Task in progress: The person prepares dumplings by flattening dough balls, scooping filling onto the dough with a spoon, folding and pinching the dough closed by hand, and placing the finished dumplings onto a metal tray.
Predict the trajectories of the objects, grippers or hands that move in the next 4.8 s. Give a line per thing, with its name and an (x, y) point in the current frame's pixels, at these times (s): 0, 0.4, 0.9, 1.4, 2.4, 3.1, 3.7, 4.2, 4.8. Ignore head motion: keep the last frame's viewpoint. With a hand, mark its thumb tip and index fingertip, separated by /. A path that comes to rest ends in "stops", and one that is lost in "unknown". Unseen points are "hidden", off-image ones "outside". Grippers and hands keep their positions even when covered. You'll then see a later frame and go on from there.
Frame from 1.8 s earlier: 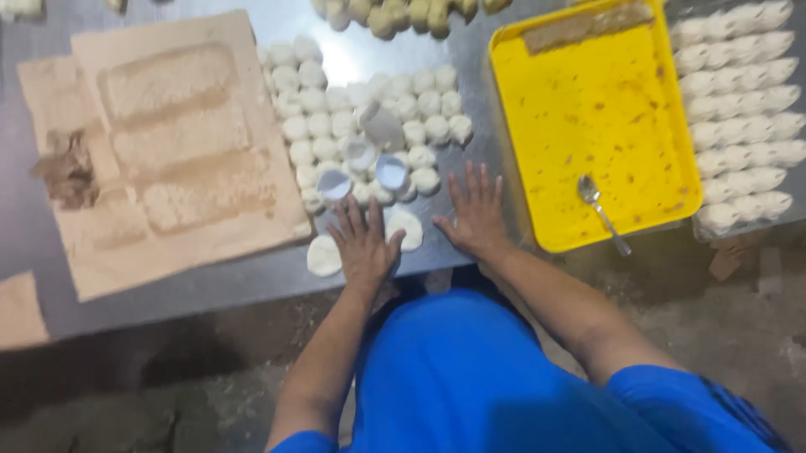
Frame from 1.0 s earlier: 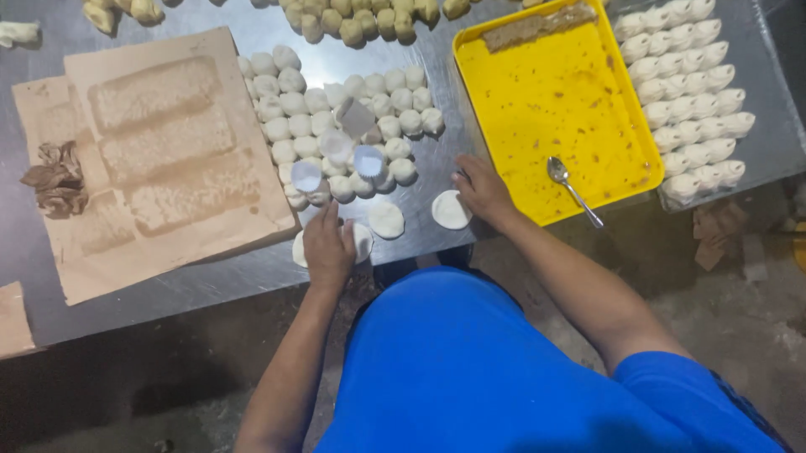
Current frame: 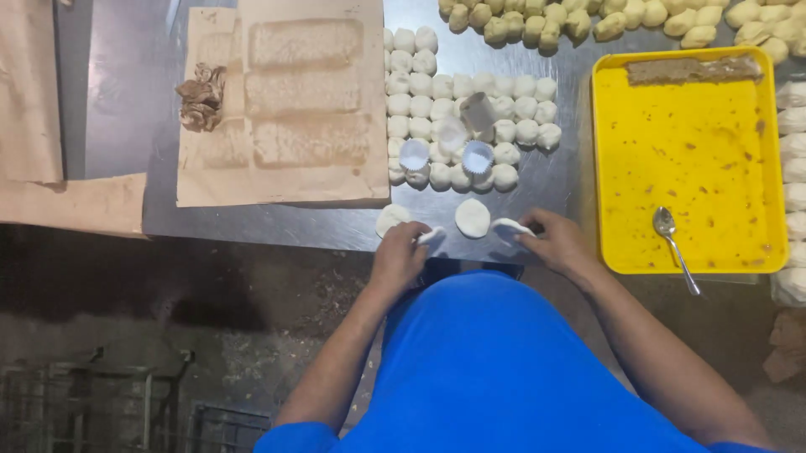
white dough piece: (427, 235) (408, 233) hidden hidden (438, 176) (438, 176) (438, 176) (438, 176) hidden
white dough piece: (511, 228) (463, 217) (496, 167) stops
white dough piece: (526, 132) (526, 132) (535, 158) (543, 148) (464, 191) (444, 239) (441, 229) (436, 231) (395, 213)
white dough piece: (548, 135) (548, 135) (554, 163) (564, 155) (596, 193) (543, 237) (542, 233) (523, 233) (443, 215)
left hand: (426, 246)/(427, 230) (401, 234)/(393, 213) (531, 171)/(531, 164) (541, 160)/(545, 151) (471, 199)/(467, 185) (482, 234)/(463, 190) (468, 211)/(450, 179) (433, 229)/(431, 222) (390, 216)/(383, 195)
right hand: (519, 240)/(523, 228) (482, 213)/(487, 199) (554, 163)/(554, 165) (551, 161)/(560, 154) (600, 197)/(603, 184) (503, 227)/(525, 183) (539, 210)/(543, 189) (527, 233)/(534, 224) (493, 189)/(492, 183)

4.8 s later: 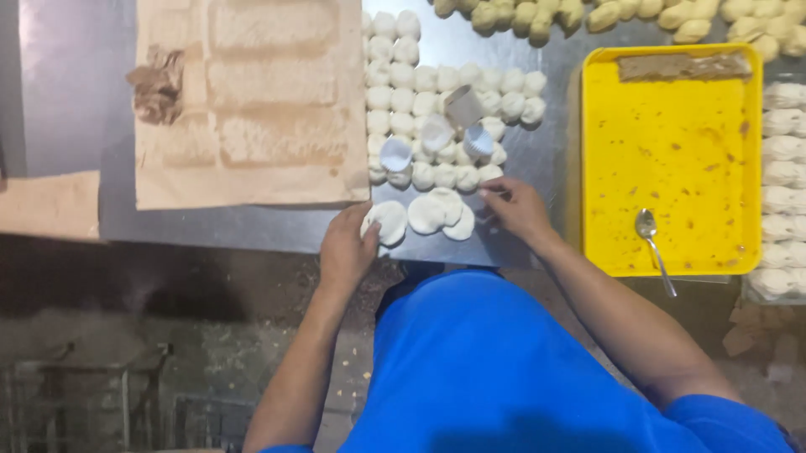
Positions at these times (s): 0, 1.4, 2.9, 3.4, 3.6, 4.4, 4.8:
white dough piece: (384, 223) (408, 227) (408, 227) (408, 227) hidden hidden hidden
white dough piece: (511, 106) (538, 177) (507, 229) (488, 240) (398, 220) (384, 219) (384, 219)
white dough piece: (533, 109) (581, 251) (552, 236) (541, 248) (457, 229) (435, 213) (435, 213)
white dough piece: (534, 83) (534, 83) (534, 83) (534, 83) (534, 83) (515, 108) (524, 241)
white dough piece: (513, 82) (513, 82) (513, 82) (513, 82) (513, 82) (507, 191) (504, 249)
left hand: (378, 226)/(370, 203) (536, 198)/(540, 194) (513, 224)/(512, 212) (488, 252)/(489, 228) (416, 232)/(404, 206) (427, 250)/(423, 228) (527, 247)/(528, 225)
right hand: (485, 192)/(484, 185) (574, 256)/(573, 240) (559, 238)/(573, 208) (551, 255)/(550, 237) (490, 220)/(488, 207) (511, 118)/(522, 103) (526, 251)/(538, 226)

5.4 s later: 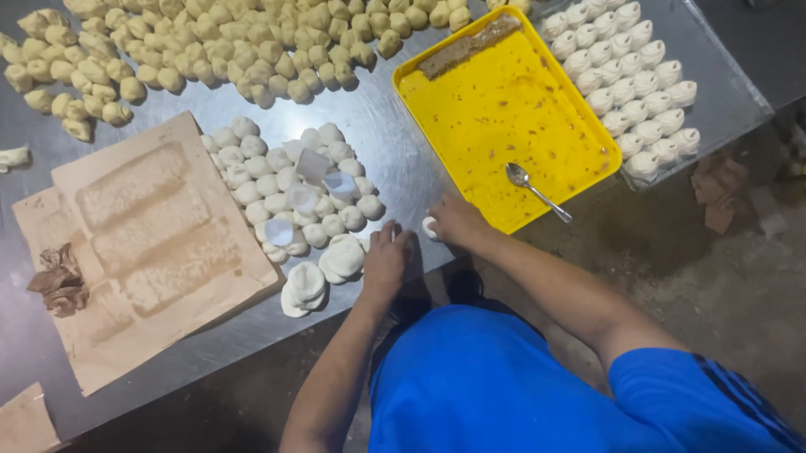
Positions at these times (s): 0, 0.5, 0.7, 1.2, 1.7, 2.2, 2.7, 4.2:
metal spoon: (536, 191) (536, 191) (536, 191) (536, 191) (536, 191) (536, 191) (521, 183) (449, 78)
white dough piece: (431, 228) (445, 229) (447, 222) (440, 230) stops
white dough piece: (389, 245) (395, 256) (395, 250) (414, 247) (454, 259) (423, 270) (333, 282) (340, 265)
left hand: (409, 250)/(409, 230) (416, 222)/(394, 199) (416, 218)/(392, 194) (404, 234)/(394, 225) (446, 268)/(449, 260) (419, 270)/(426, 256) (330, 279)/(335, 269) (337, 268)/(337, 256)
right hand: (432, 225)/(427, 210) (416, 221)/(408, 188) (415, 216)/(409, 181) (465, 208)/(459, 189) (498, 275)/(489, 243) (459, 254)/(454, 236) (530, 192)/(538, 192) (464, 89)/(452, 75)

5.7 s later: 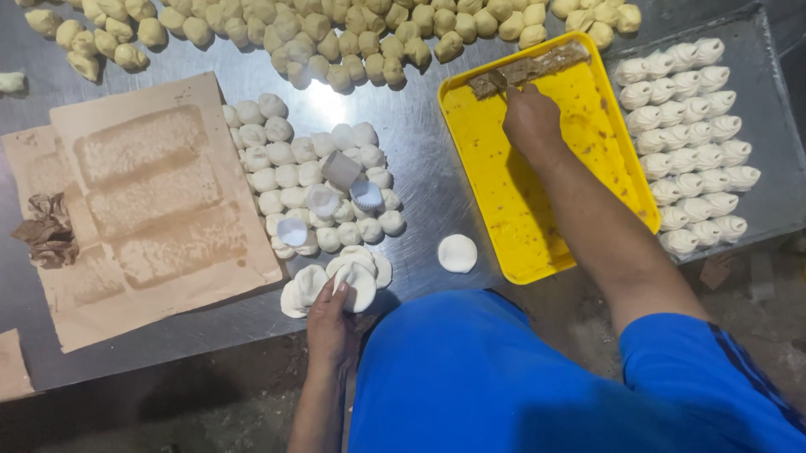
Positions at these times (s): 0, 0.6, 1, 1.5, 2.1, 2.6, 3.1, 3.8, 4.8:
metal spoon: (505, 88) (479, 91) (496, 113) (497, 111) (465, 87) (441, 206) (482, 222) (548, 268) (548, 268)
white dough piece: (355, 287) (348, 287) (349, 284) (405, 263) (385, 262) (410, 221) (394, 290) (481, 346) (457, 400)
left hand: (342, 284)/(348, 268) (336, 285)/(341, 268) (341, 284)/(344, 267) (406, 263)/(407, 244) (376, 257)/(379, 244) (373, 214)/(403, 206) (390, 300)/(394, 266) (483, 364)/(484, 318) (446, 412)/(448, 380)
right hand: (516, 108)/(513, 98) (504, 97)/(495, 90) (510, 125)/(504, 119) (508, 122)/(500, 112) (477, 95)/(470, 87) (476, 207)/(449, 204) (513, 248)/(498, 232) (513, 361)/(493, 321) (486, 394)/(474, 382)

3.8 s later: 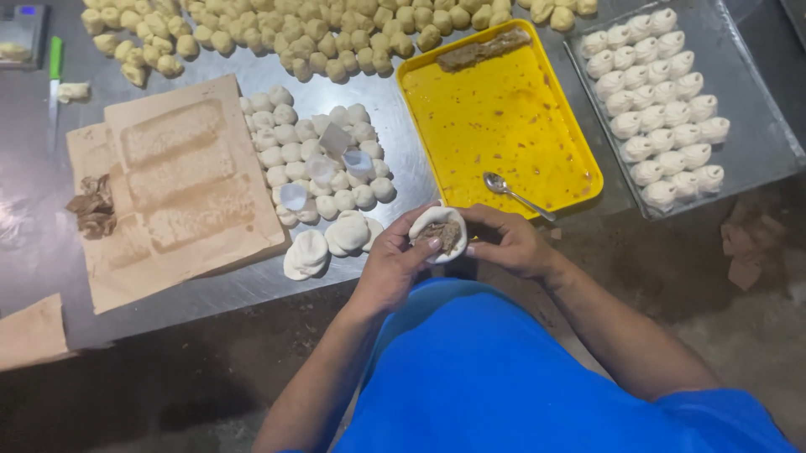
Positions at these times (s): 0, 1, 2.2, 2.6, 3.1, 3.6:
white dough piece: (438, 234) (407, 258) (349, 242) (355, 254) (362, 242) (363, 244)
left hand: (436, 240)/(440, 207) (398, 271)/(395, 229) (345, 257)/(331, 211) (352, 251)/(348, 237) (354, 240)/(352, 230) (358, 245)/(358, 236)
right hand: (470, 251)/(451, 215) (435, 260)/(421, 238) (374, 259)/(357, 242) (379, 257)/(370, 242) (383, 245)/(377, 233) (382, 248)/(374, 237)

